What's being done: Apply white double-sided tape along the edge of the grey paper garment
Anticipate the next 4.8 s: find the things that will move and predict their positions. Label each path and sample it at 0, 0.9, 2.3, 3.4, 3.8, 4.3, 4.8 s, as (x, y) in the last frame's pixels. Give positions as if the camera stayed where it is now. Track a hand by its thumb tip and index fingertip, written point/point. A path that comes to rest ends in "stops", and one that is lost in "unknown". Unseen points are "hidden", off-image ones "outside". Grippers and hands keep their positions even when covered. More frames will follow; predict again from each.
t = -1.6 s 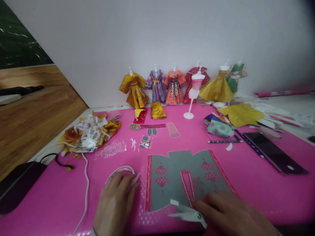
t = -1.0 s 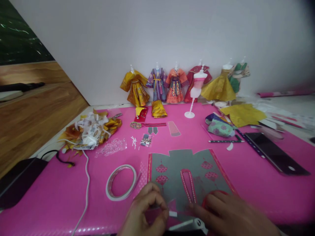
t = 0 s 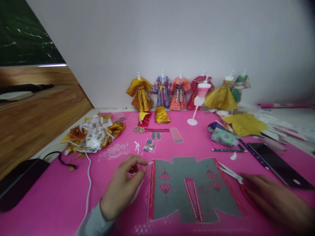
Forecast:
small white tape piece: (150, 163) (153, 157) (155, 160) stops
left hand: (145, 166)/(148, 166) (145, 161)/(151, 159) (143, 172)/(152, 176) stops
right hand: (247, 188)/(238, 176) (167, 155)/(168, 157) (157, 158)/(160, 158) stops

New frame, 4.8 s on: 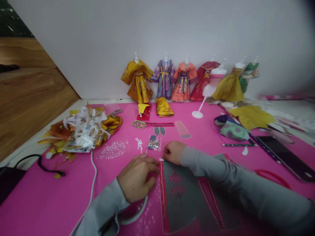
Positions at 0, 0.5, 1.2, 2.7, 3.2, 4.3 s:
left hand: (151, 179)/(161, 178) (151, 179)/(160, 178) (151, 179)/(160, 179) (151, 178)/(160, 178) (150, 178)/(161, 175) (151, 172)/(159, 170)

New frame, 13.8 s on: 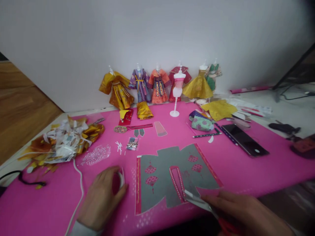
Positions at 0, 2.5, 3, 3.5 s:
white double-sided tape roll: (117, 183) (105, 190) stops
red-handled scissors: (217, 215) (239, 165) (236, 165) (236, 165)
small white tape piece: (188, 193) hidden hidden (177, 185)
right hand: (215, 231)/(197, 201) (232, 172)/(229, 170) (188, 213)/(189, 213) (179, 182)/(185, 191)

